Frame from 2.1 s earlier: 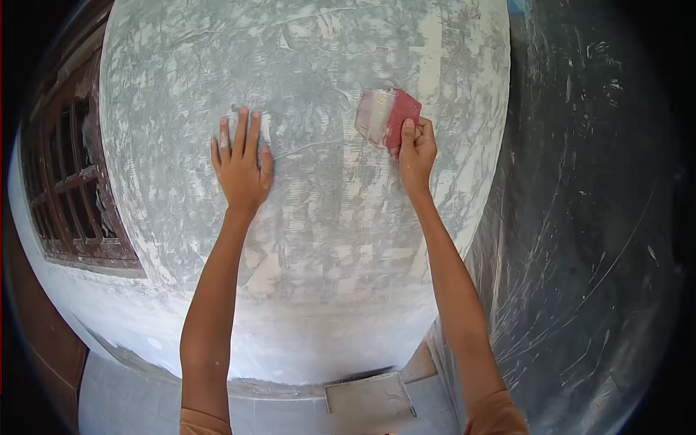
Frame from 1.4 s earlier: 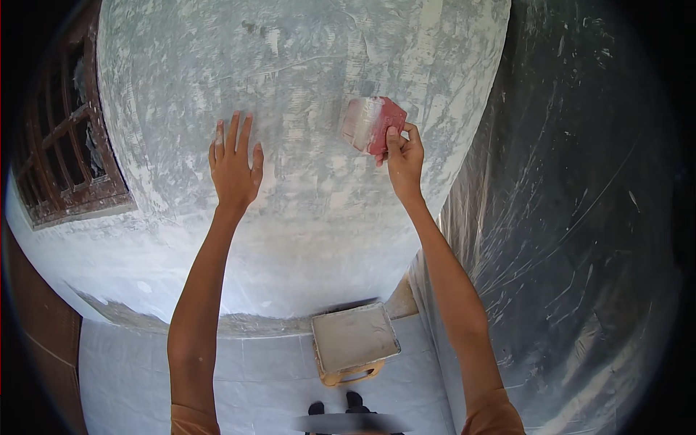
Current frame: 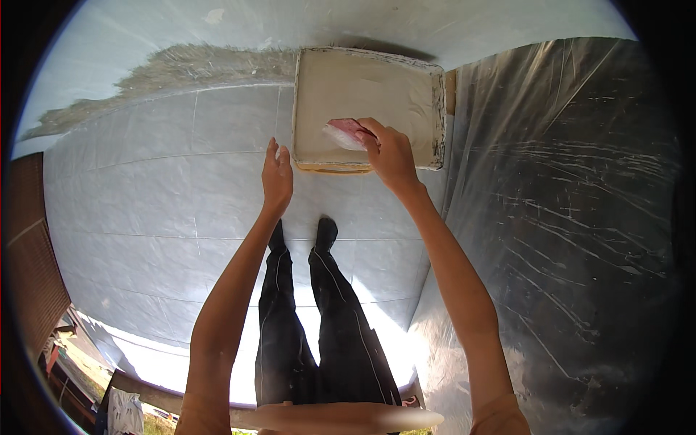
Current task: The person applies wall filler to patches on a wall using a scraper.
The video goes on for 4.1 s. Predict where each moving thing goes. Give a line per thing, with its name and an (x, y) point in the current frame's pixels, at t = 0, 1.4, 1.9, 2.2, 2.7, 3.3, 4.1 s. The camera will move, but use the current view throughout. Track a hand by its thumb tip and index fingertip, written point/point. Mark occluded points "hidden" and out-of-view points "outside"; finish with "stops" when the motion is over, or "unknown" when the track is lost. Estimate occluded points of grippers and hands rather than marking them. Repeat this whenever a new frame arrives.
red plastic scraper: (347, 134) (330, 137) (372, 68) outside hidden hidden hidden
left hand: (282, 146)/(272, 139) (293, 155)/(296, 151) (274, 91)/(264, 73) unknown
right hand: (361, 134)/(361, 125) (336, 124)/(334, 121) (393, 62)/(387, 64) outside unknown

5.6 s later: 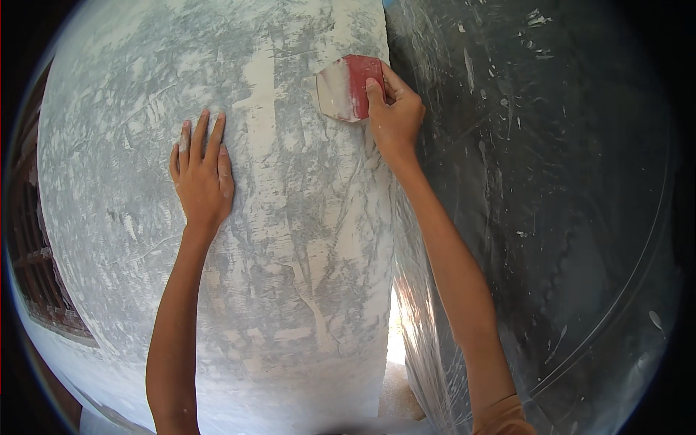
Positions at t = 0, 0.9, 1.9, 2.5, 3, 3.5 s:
red plastic scraper: (350, 88) (381, 83) (378, 95) (335, 83) (389, 105) (360, 112)
right hand: (379, 81)/(386, 62) (394, 80)/(399, 64) (389, 91)/(397, 75) (362, 77)/(364, 62) (409, 104)/(419, 91) (386, 109)/(395, 94)

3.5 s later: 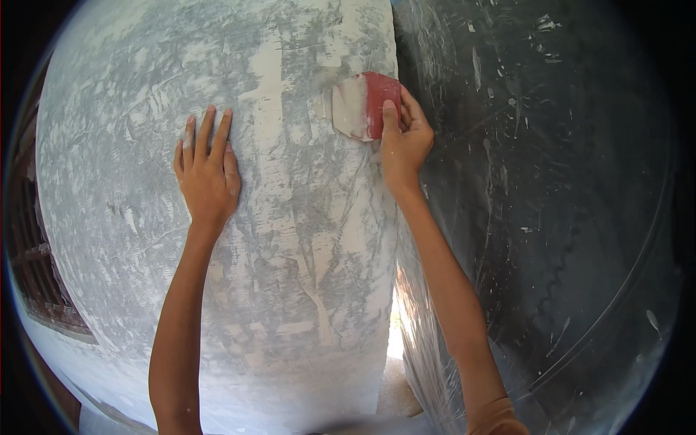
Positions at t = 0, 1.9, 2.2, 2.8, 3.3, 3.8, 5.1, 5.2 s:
red plastic scraper: (367, 107) (385, 79) (369, 88) (352, 103) (383, 104) (380, 95) (345, 91) (375, 95)
right hand: (394, 104)/(402, 89) (405, 76)/(412, 67) (391, 83)/(397, 71) (382, 96)/(388, 81) (393, 98)/(399, 83) (403, 93)/(408, 81) (369, 84)/(372, 70) (394, 89)/(397, 77)

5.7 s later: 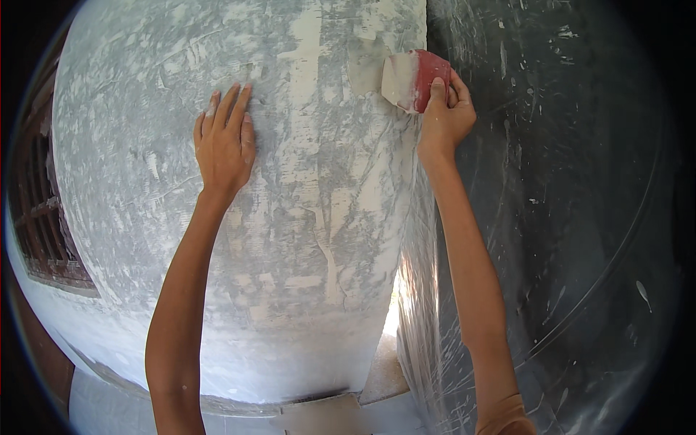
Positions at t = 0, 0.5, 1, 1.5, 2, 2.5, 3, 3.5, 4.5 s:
red plastic scraper: (415, 82) (325, 155) (298, 317) (317, 410) outside outside outside outside (286, 313)
left hand: (244, 118)/(248, 88) (170, 207)/(165, 179) (189, 335)/(180, 315) (256, 427)/(248, 417) outside outside outside outside (205, 320)/(198, 296)
right hand: (438, 80)/(444, 71) (347, 147)/(357, 132) (310, 315)/(317, 303) (324, 409)/(325, 401) outside outside outside (312, 433)/(312, 429) (302, 320)/(298, 309)

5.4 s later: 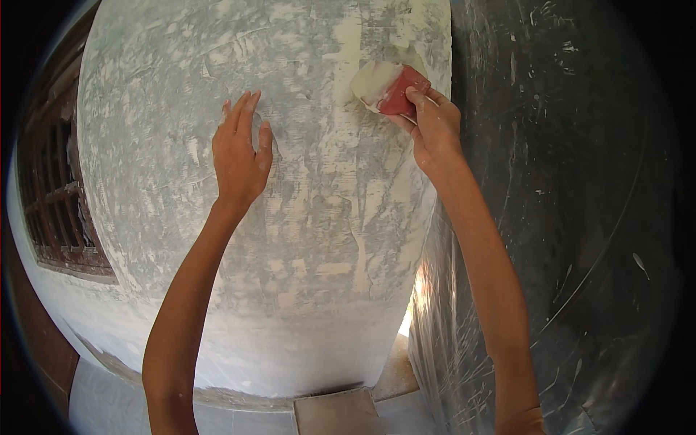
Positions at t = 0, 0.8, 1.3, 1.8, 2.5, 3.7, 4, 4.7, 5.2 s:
red plastic scraper: (390, 90) (366, 62) (362, 95) (406, 50) (415, 54) (389, 66) (385, 68) (381, 54) (423, 56)
left hand: (266, 124)/(257, 93) (282, 92)/(279, 63) (283, 95)/(282, 67) unknown
right hand: (404, 87)/(402, 86) (367, 84)/(353, 66) (364, 124)/(350, 109) (424, 45)/(430, 32) (431, 50)/(437, 37) (409, 60)/(413, 46) (411, 60)/(416, 47) (405, 46)/(411, 35) (431, 51)/(437, 42)

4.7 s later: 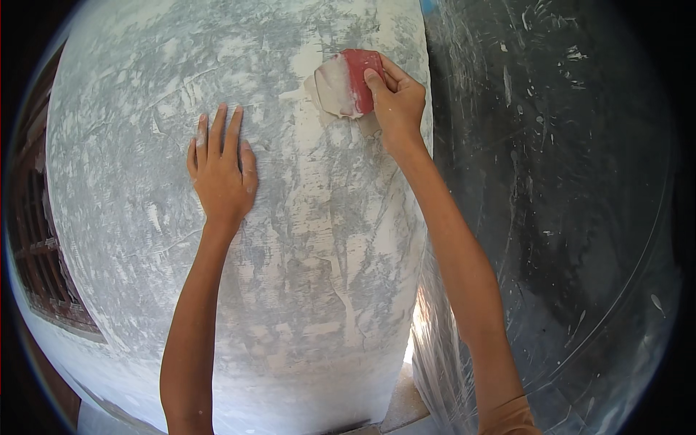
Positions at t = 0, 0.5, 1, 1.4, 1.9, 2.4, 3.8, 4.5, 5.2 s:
red plastic scraper: (349, 84) (397, 81) (396, 91) (393, 93) (346, 91) (375, 80) (351, 73) (385, 72) (374, 74)
right hand: (376, 72)/(381, 57) (406, 74)/(412, 62) (414, 86)/(418, 74) (410, 88)/(415, 74) (374, 81)/(380, 66) (392, 73)/(398, 60) (376, 57)/(380, 41) (397, 63)/(400, 49) (388, 61)/(393, 47)

